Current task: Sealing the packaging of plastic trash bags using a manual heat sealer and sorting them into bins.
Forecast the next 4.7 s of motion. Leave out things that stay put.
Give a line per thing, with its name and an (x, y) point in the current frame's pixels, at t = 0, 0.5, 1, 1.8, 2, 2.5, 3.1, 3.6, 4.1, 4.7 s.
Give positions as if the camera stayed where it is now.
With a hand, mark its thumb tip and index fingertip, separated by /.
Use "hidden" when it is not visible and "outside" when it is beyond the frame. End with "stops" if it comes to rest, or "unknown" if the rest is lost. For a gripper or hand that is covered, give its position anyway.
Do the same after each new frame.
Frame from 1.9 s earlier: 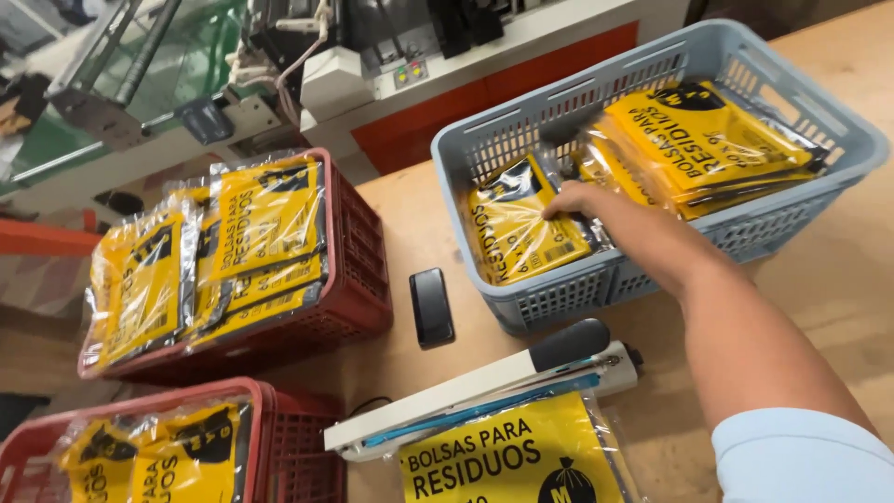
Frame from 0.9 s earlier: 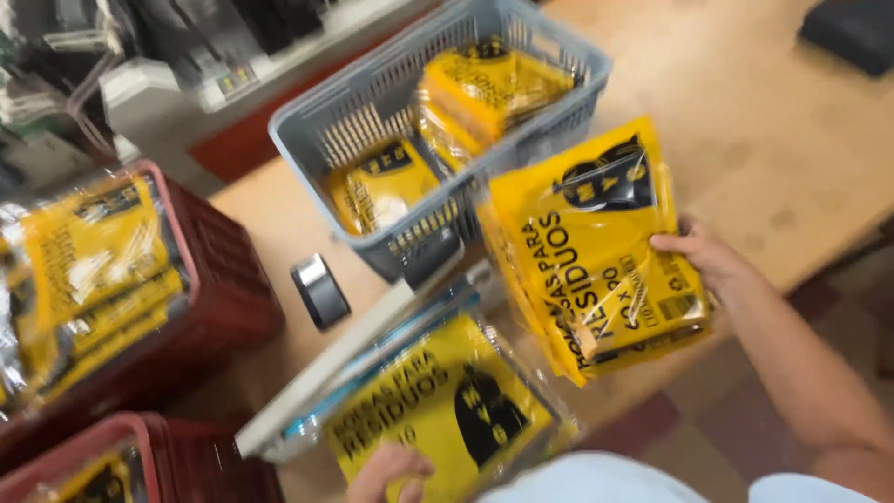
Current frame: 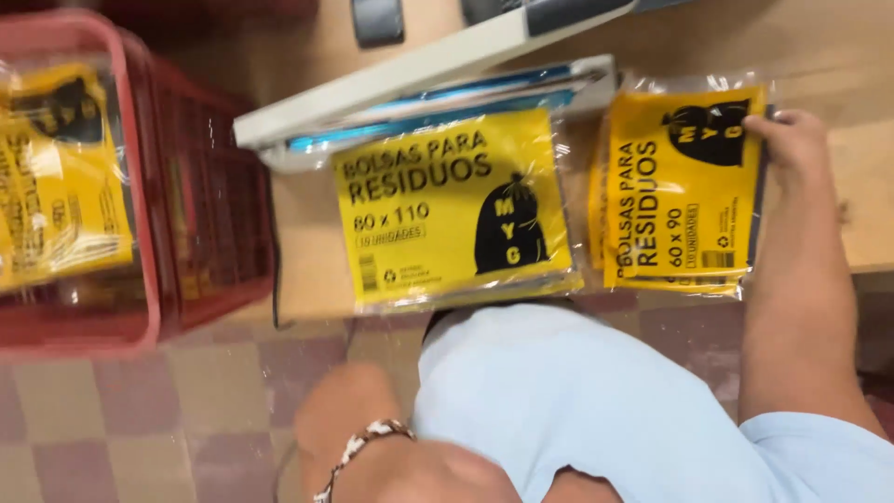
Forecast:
yellow 60x90 trash bag pack: (687, 184) (712, 158) (582, 237) (437, 217) (434, 210) (432, 213) (419, 206) (420, 208) (421, 212) (404, 238)
white heat sealer arm with black handle: (440, 59) (440, 59) (440, 59) (440, 59) (440, 59) (424, 92) (442, 83) (451, 78) (436, 74) (447, 59)
right hand: (742, 121)/(750, 124) (801, 105)/(806, 102) (707, 174)/(722, 163) (515, 120)/(518, 115) (514, 108)/(518, 110) (427, 79)/(456, 74) unknown

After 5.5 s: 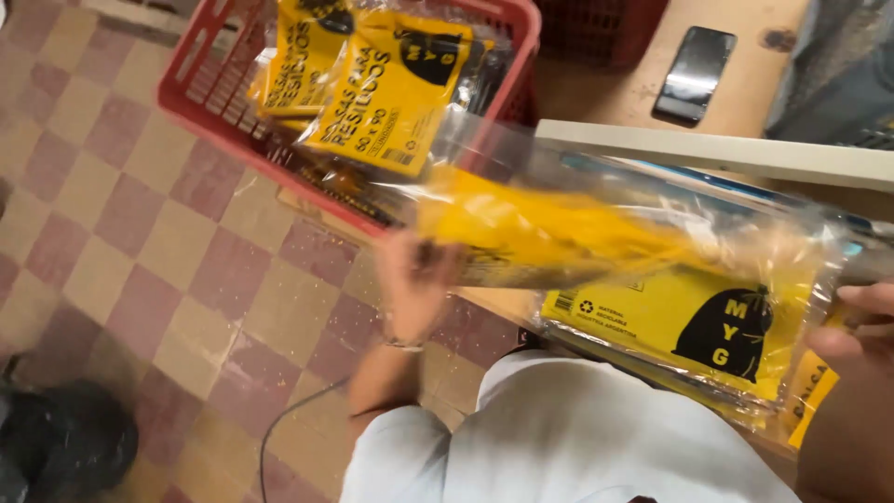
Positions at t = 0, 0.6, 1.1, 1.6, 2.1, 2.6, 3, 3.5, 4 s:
yellow 60x90 trash bag pack: (559, 231) (406, 84) (419, 101) stops
yellow 60x90 trash bag pack: outside outside outside outside (683, 304) (687, 294) (673, 289) stops
white heat sealer arm with black handle: (782, 161) (782, 161) (782, 161) (782, 161) (782, 161) (782, 161) (760, 194) (741, 206) (737, 210)
left hand: (448, 233)/(455, 244) (403, 146)/(390, 113) (507, 182)/(513, 153) (734, 345)/(749, 246) (603, 218)/(599, 231) (604, 204)/(601, 209) (596, 197)/(588, 214) (607, 218)/(600, 228) (628, 229)/(608, 233)
right hand: (800, 326)/(834, 302) outside outside outside (793, 257)/(793, 258) (773, 228)/(783, 251) (731, 170)/(760, 185) (723, 184)/(740, 189) (724, 186)/(738, 192)

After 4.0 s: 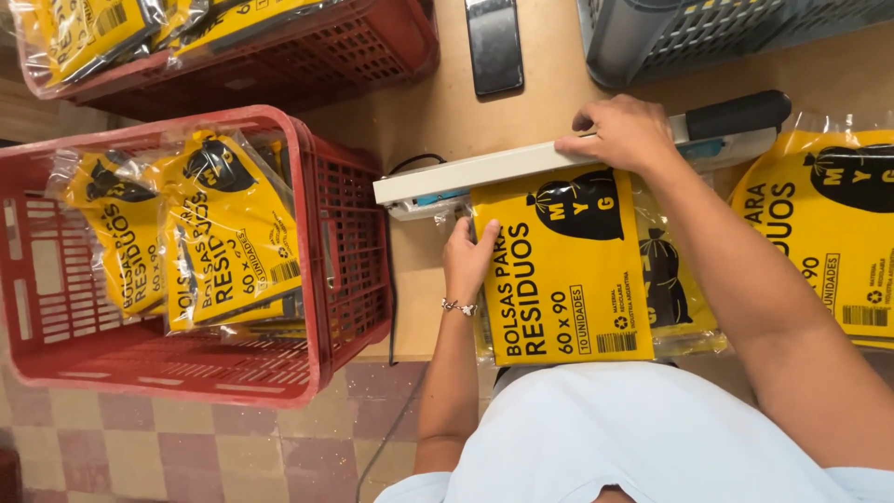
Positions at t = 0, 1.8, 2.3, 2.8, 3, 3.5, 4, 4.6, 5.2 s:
yellow 60x90 trash bag pack: (563, 268) (172, 311) (219, 217) (231, 232) stops
yellow 60x90 trash bag pack: (824, 235) hidden (819, 237) (822, 235) (838, 236) (645, 270) (566, 268) stops
white heat sealer arm with black handle: (584, 152) (592, 142) (592, 142) (592, 142) (592, 142) (592, 142) (592, 142) (616, 119) (620, 121)
left hand: (500, 224)/(489, 230) (95, 388)/(94, 370) (251, 270)/(211, 254) (384, 346)/(362, 302) (465, 385)/(466, 364) (533, 301)/(525, 256) (469, 205)/(475, 222) (464, 199)/(475, 202) (500, 206)/(501, 202)

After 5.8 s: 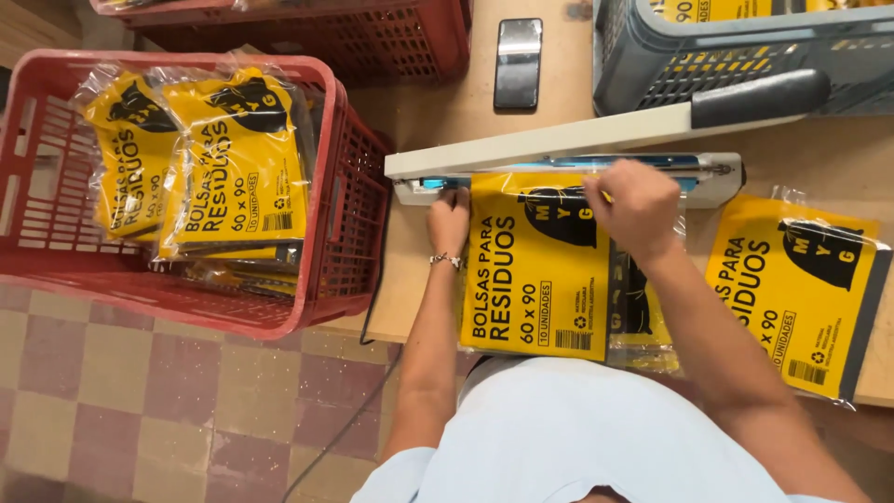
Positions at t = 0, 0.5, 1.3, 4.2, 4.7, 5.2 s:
yellow 60x90 trash bag pack: (538, 265) (535, 265) (541, 259) (151, 169) stops
yellow 60x90 trash bag pack: (792, 296) (792, 296) (792, 296) (780, 284) (759, 275) (780, 276)
white heat sealer arm with black handle: (608, 131) (575, 154) (576, 165) (620, 137) stops
left hand: (467, 189)/(469, 199) (458, 190)/(463, 201) (513, 230)/(491, 245) unknown
right hand: (585, 176)/(604, 198) (553, 142)/(579, 141) (555, 153)/(580, 151) (802, 283)/(859, 301) (799, 281)/(854, 280) (846, 391)/(844, 357)

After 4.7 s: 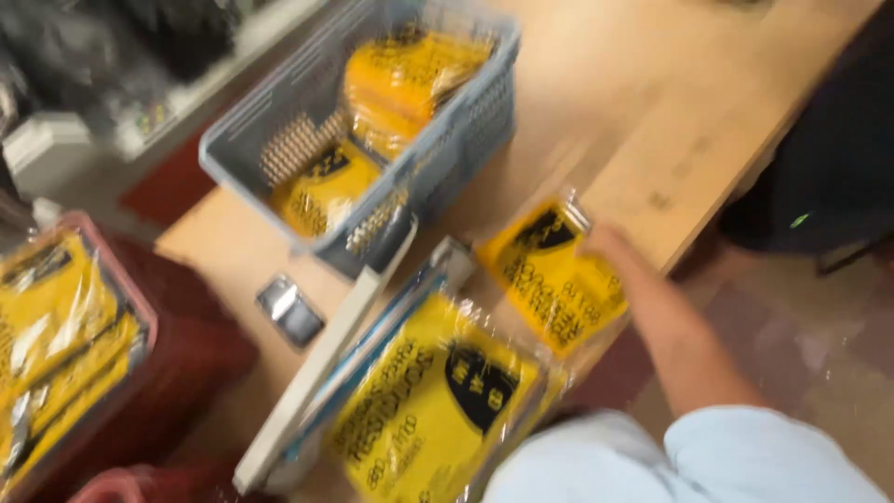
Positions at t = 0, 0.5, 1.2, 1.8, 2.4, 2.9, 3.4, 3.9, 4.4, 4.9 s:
yellow 60x90 trash bag pack: (556, 272) (479, 339) (416, 426) (412, 422) (405, 420) (409, 412) (417, 415) (412, 419) (407, 423) (387, 419)
white heat sealer arm with black handle: (332, 349) (332, 349) (332, 349) (332, 349) (363, 324) (366, 309) (366, 309) (368, 305) (385, 332) (392, 332)
right hand: (574, 256)/(593, 227) (566, 351)/(549, 331) (422, 324)/(430, 321) (353, 339)/(373, 336) (343, 326)/(359, 305) (412, 326)/(422, 309) (420, 311)/(424, 306) (324, 343)/(337, 308) (345, 347)/(369, 320) (350, 343)/(370, 317)

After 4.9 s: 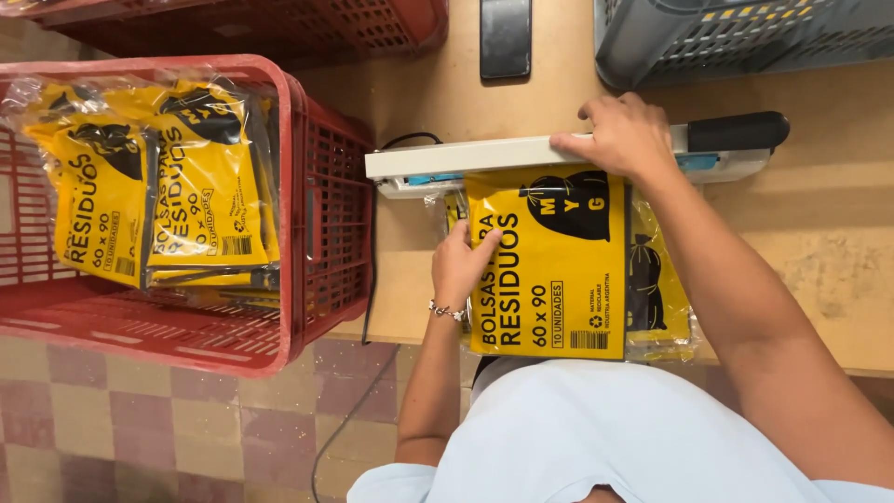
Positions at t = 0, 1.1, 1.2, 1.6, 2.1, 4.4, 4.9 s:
yellow 60x90 trash bag pack: (548, 263) (552, 262) (538, 277) (503, 351) (137, 237) (225, 202) (225, 202)
white heat sealer arm with black handle: (576, 149) (615, 125) (584, 144) stops
left hand: (498, 232)/(482, 240) (496, 248)/(492, 253) (486, 266)/(484, 270) (459, 339)/(457, 332) outside unknown
right hand: (553, 135)/(584, 122) (542, 144)/(544, 119) (503, 203)/(510, 163) (448, 375)/(509, 357) (551, 379)/(580, 347) unknown

